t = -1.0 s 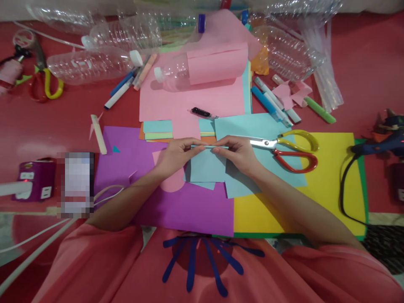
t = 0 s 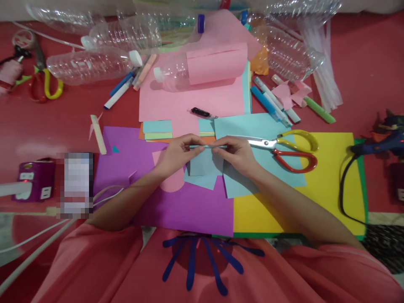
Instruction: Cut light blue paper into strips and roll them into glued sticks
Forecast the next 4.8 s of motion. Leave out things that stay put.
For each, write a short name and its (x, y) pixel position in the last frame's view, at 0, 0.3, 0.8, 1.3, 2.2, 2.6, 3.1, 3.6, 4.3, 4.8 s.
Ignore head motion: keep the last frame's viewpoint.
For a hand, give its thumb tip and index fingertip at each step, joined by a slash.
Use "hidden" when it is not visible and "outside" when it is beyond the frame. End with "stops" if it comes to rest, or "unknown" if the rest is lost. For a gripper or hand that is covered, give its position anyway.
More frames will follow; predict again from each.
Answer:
small light blue paper piece: (206, 160) (206, 160) (207, 160) (207, 157) (208, 157) (208, 157) (207, 159) (208, 158) (208, 154) (206, 150)

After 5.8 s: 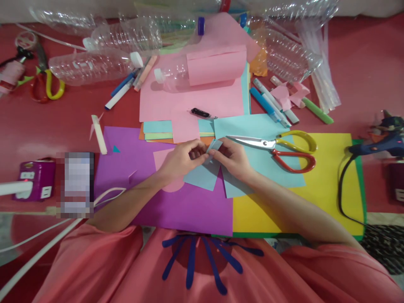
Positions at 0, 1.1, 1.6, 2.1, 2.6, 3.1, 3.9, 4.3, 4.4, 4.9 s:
small light blue paper piece: (213, 150) (209, 147) (206, 143) (205, 142) (204, 141) (202, 138) (203, 142) stops
dark blue hot glue gun: (384, 142) (384, 142) (374, 133) (368, 127) (276, 144) (304, 131) (250, 150) (246, 151) stops
left hand: (209, 156)/(204, 156) (210, 154)/(203, 155) (205, 149)/(200, 151) (205, 148)/(198, 149) (203, 148)/(198, 149) (206, 144)/(195, 145) (211, 147)/(197, 148) stops
right hand: (205, 151)/(214, 155) (210, 148)/(211, 145) unknown

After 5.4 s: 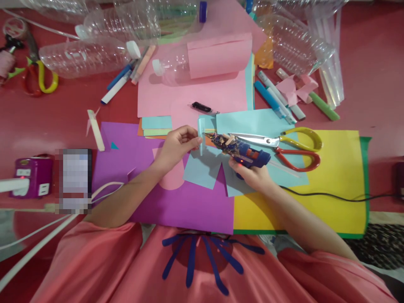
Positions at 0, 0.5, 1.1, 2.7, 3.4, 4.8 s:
small light blue paper piece: (201, 136) (197, 131) (193, 126) (197, 132) (197, 134) (207, 145)
dark blue hot glue gun: (243, 151) (238, 154) (234, 157) (291, 159) stops
left hand: (210, 140)/(195, 141) (203, 135)/(191, 137) (199, 130)/(188, 132) (202, 134)/(193, 136) (205, 139)/(193, 137) (211, 149)/(208, 145)
right hand: (228, 162)/(234, 165) (226, 166)/(231, 169) (225, 168)/(219, 166) (303, 148)/(301, 154) (199, 138)/(205, 142) (211, 145)/(209, 148)

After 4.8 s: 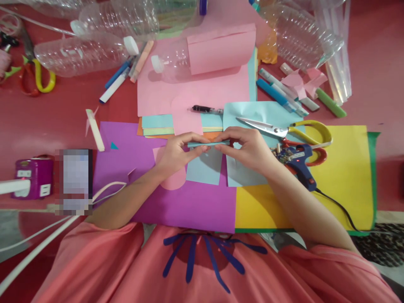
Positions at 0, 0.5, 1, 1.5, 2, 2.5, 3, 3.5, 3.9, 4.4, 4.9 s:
small light blue paper piece: (208, 144) (211, 140) (211, 138) (210, 138) (208, 141) (209, 143) (211, 139) (211, 137) (211, 134) (180, 104) (174, 90)
small light blue paper piece: (205, 164) (205, 164) (205, 164) (205, 164) (205, 164) (205, 164) (205, 164) (205, 164) (205, 164) (205, 162) (200, 149)
left hand: (213, 149)/(209, 144) (210, 146)/(205, 140) (209, 144)/(202, 141) (207, 142)/(202, 138) (211, 147)/(207, 142) (212, 147)/(201, 143) (209, 143)/(195, 139) (206, 141)/(192, 136) (202, 134)/(190, 135) (171, 109)/(160, 107) (191, 127)/(193, 123)
right hand: (212, 144)/(211, 147) (215, 141)/(215, 145) (215, 139)/(215, 138) (215, 140)/(216, 142) (214, 144)/(210, 142) (216, 146)/(211, 146) (218, 143)/(215, 142) (217, 141)/(225, 142) (219, 133)/(230, 140) (214, 150)/(216, 147) (218, 144)/(219, 146)

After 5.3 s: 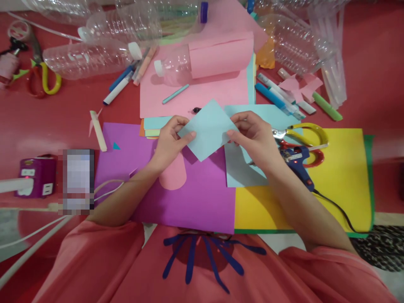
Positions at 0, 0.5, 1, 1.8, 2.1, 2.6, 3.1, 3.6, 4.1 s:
small light blue paper piece: (208, 130) (204, 154) (202, 151) (204, 151) (209, 157) stops
dark blue hot glue gun: (294, 160) (294, 160) (287, 155) (301, 131) stops
large red and yellow scissors: (282, 135) (282, 135) (282, 135) (289, 119) stops
large light blue paper sheet: (247, 168) (247, 168) (247, 168) (268, 143) stops
large yellow paper sheet: (321, 181) (321, 181) (321, 181) (310, 182) (315, 178) stops
left hand: (200, 132)/(187, 130) (203, 136)/(195, 139) (197, 136)/(192, 136) (200, 136)/(194, 136) (205, 142)/(198, 141) (205, 141)/(202, 143) (206, 137)/(206, 141) (206, 141)/(209, 140) (206, 141)/(207, 141)
right hand: (226, 132)/(229, 126) (246, 141)/(240, 133) (280, 168)/(292, 159) (302, 143)/(307, 142) (252, 148)/(252, 139) (212, 140)/(208, 141) (216, 144)/(208, 141) (212, 140)/(207, 139) (212, 141)/(208, 141)

